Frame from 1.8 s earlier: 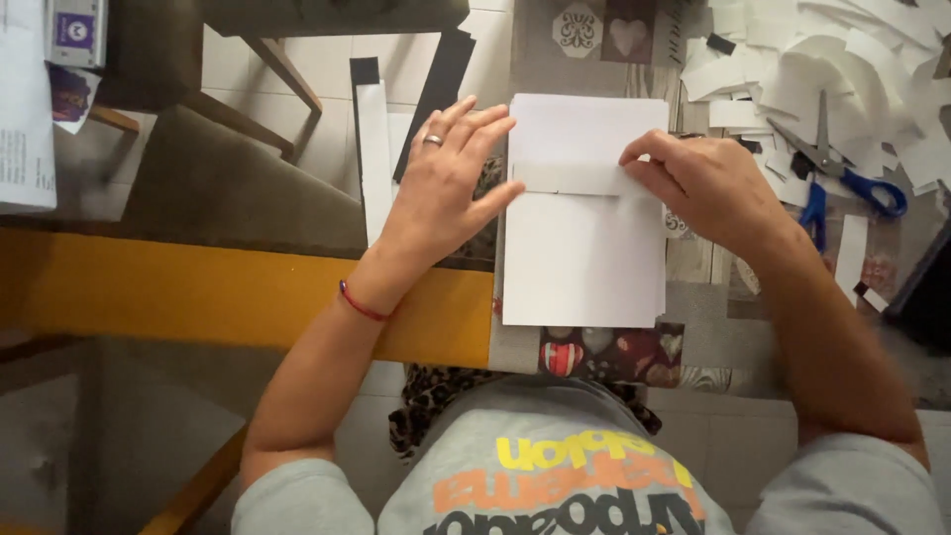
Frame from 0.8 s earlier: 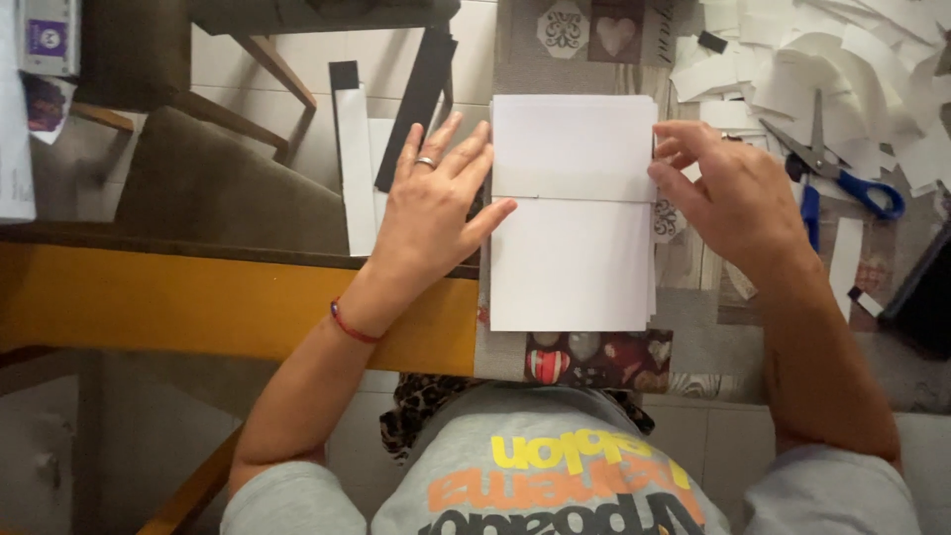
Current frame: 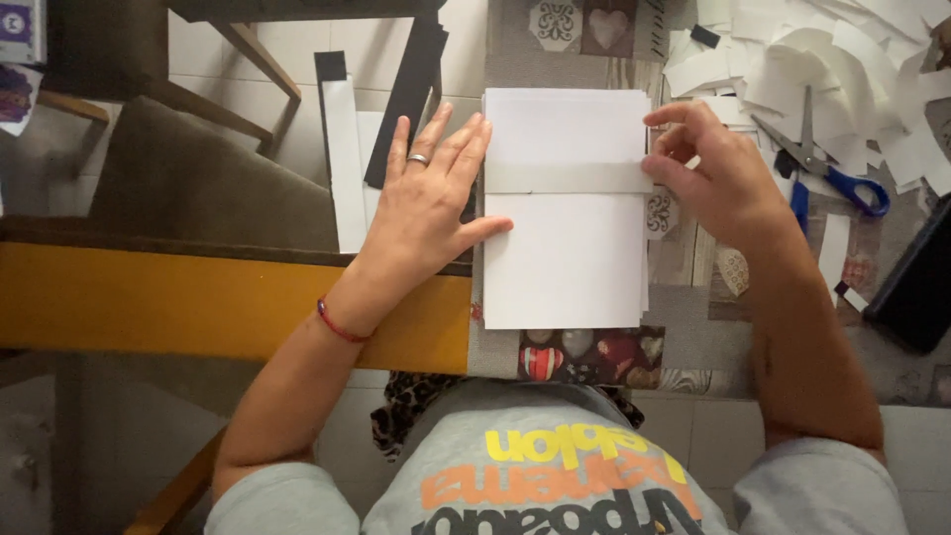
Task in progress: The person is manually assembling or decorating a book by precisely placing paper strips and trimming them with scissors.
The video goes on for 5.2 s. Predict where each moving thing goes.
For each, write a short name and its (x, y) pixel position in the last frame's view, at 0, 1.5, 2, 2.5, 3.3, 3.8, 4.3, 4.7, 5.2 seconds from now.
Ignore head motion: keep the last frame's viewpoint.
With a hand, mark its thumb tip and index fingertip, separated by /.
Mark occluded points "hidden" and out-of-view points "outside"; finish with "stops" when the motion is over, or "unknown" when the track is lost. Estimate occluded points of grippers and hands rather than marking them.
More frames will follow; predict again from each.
black adhesive strip: (566, 178) (572, 170) (609, 169) (673, 131) (696, 121) (714, 134) (713, 143) stops
blue-handled scissors: (813, 165) (813, 165) (813, 165) (814, 182) (845, 186) (771, 222) (776, 217) (778, 219) (809, 206)
left hand: (508, 222)/(485, 126) (508, 223)/(490, 178) (641, 181)/(626, 152) (747, 136)/(721, 142) (766, 116)/(740, 137) (793, 136)/(778, 141) (796, 143)/(780, 146) (797, 147)/(782, 146) (815, 144)/(790, 152)
right hand: (649, 163)/(649, 128) (656, 150)/(656, 133) (660, 164)/(685, 151) (820, 241)/(871, 196) (829, 250)/(913, 200) (732, 271)/(738, 242) (733, 268)/(733, 245) (728, 262)/(734, 250) (748, 247)/(776, 230)

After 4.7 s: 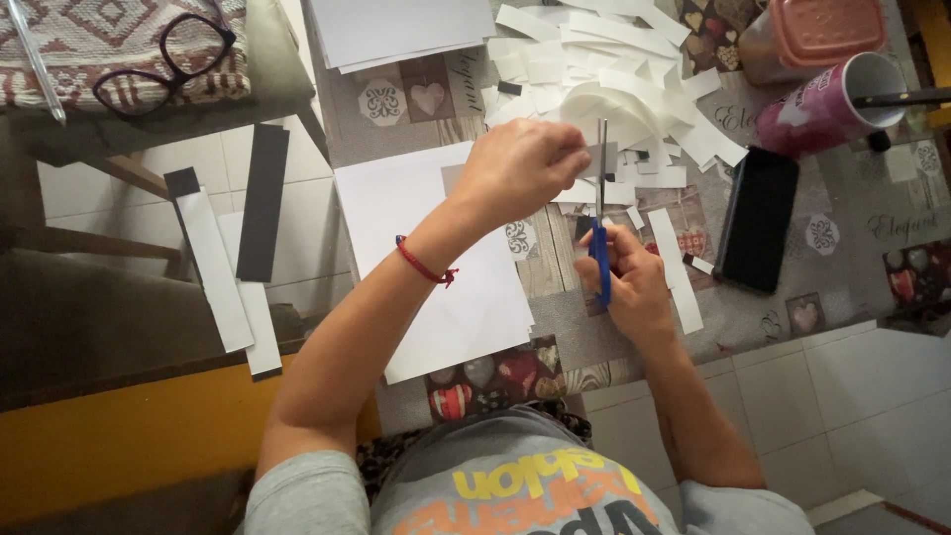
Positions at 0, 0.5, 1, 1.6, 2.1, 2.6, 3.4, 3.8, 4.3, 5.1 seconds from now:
black adhesive strip: (529, 168) (525, 168) (530, 173) (477, 237) (469, 241) (488, 233) (487, 238) stops
blue-handled scissors: (600, 215) (623, 199) (619, 187) (599, 204) stops
left hand: (586, 157)/(582, 158) (593, 152)/(586, 162) (548, 134)/(569, 115) (472, 250)/(472, 196) (489, 308)/(458, 207) (507, 317)/(478, 203) (500, 322)/(480, 204) (505, 325)/(484, 205) stops
right hand: (574, 261)/(580, 250) (589, 244)/(611, 224) (649, 228)/(664, 182) (481, 227)/(484, 203) (463, 239)/(466, 222) (484, 238)/(487, 225) (478, 238)/(487, 223) (486, 237)/(489, 226) (483, 240)/(488, 235) (488, 240)/(495, 227)

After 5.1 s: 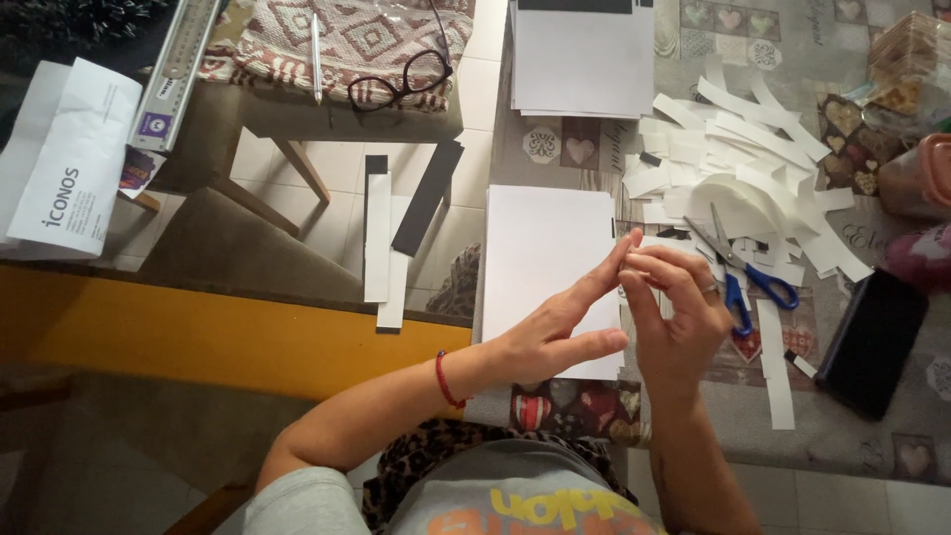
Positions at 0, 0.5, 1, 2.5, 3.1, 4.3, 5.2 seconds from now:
black adhesive strip: (626, 265) (625, 265) (630, 272) (622, 230) (599, 270) (573, 222) (550, 243)
white backing paper strip: hidden hidden hidden (798, 227) (733, 194) stops
left hand: (628, 337)/(633, 235) (629, 341)/(634, 236) (640, 365)/(638, 246) (536, 227)/(542, 227) (562, 254)/(561, 260) (515, 234)/(516, 221) (487, 221)/(496, 231)
right hand: (622, 266)/(633, 256) (622, 265)/(631, 256) (632, 272)/(635, 273) (882, 248)/(886, 240) (707, 255)/(654, 244) (653, 248)/(629, 225) (604, 234)/(607, 241)

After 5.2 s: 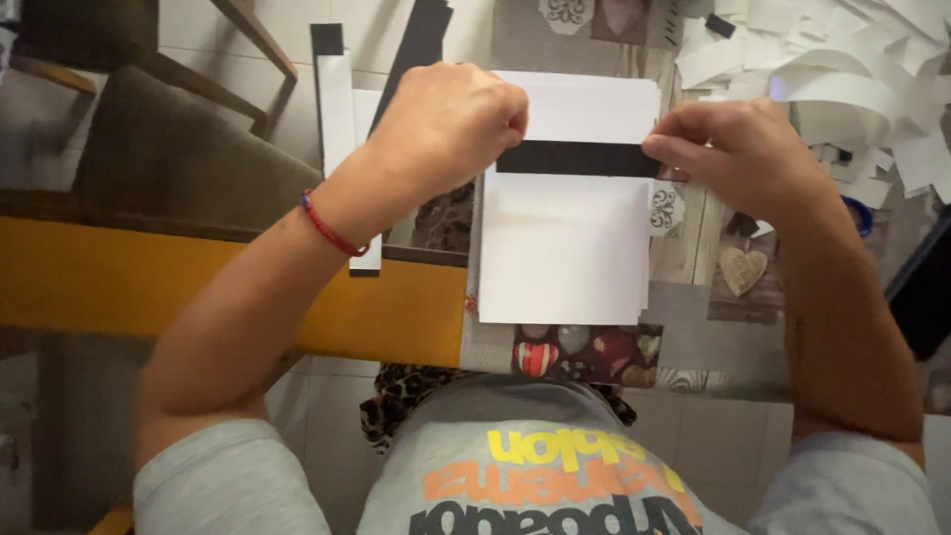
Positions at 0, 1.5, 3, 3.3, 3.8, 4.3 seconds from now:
left hand: (491, 127)/(503, 141) (492, 129)/(499, 145) (488, 124)/(501, 144) (480, 131)/(482, 145) (492, 131)/(492, 137) (538, 206)/(553, 145)
right hand: (650, 146)/(651, 154) (634, 148)/(643, 148) (632, 153)/(652, 155) (630, 149)/(657, 149) (627, 158)/(667, 158) (566, 228)/(573, 152)

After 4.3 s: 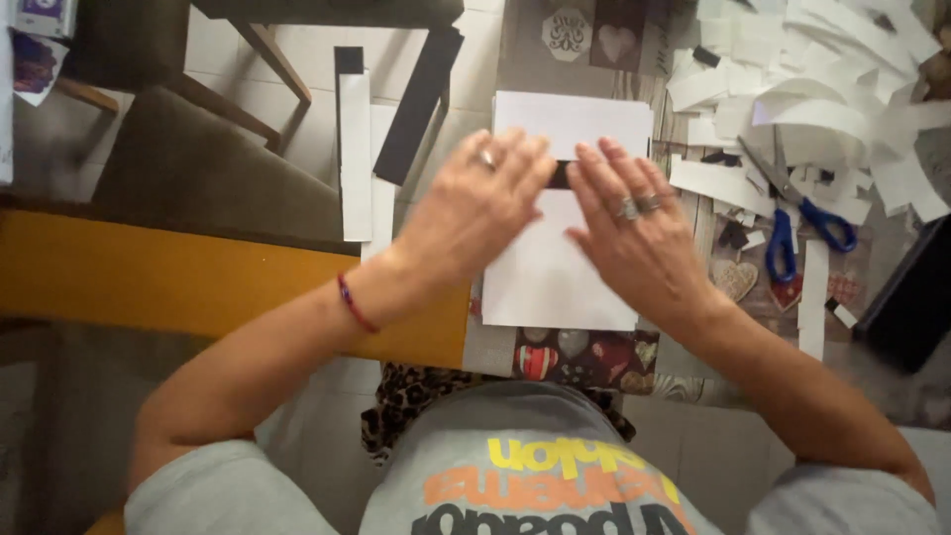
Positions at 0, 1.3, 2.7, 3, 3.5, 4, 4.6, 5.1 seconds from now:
left hand: (539, 212)/(553, 156) (535, 262)/(519, 159) (538, 263)/(547, 178) (537, 264)/(546, 176) (536, 262)/(545, 177) (536, 262)/(546, 176) (536, 264)/(546, 176) (507, 234)/(476, 144)
right hand: (565, 234)/(572, 162) (568, 270)/(646, 159) (565, 270)/(610, 199) (566, 272)/(607, 200) (567, 272)/(606, 197) (659, 224)/(689, 231) (595, 253)/(653, 173) (561, 341)/(568, 257)

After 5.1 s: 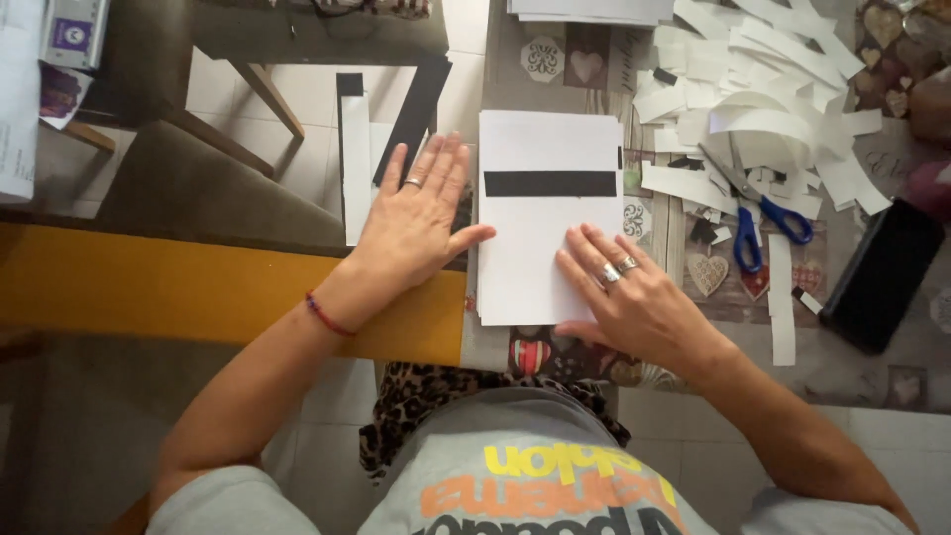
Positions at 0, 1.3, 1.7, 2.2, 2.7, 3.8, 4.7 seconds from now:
white paper sheet: (550, 218) outside outside outside outside hidden hidden
black adhesive strip: (415, 123) (415, 123) (415, 123) (414, 124) (404, 133) (557, 180) (562, 178)
left hand: (499, 232)/(467, 155) (368, 86)/(364, 45) (417, 146)/(398, 87) (421, 163)/(400, 108) (423, 151)/(407, 93) (473, 164)/(471, 148) (481, 172)/(491, 179)
right hand: (553, 331)/(555, 252) outside (494, 33)/(488, 44) (416, 105)/(443, 62) (427, 84)/(446, 76) (623, 182)/(618, 168) (621, 187)/(629, 153)

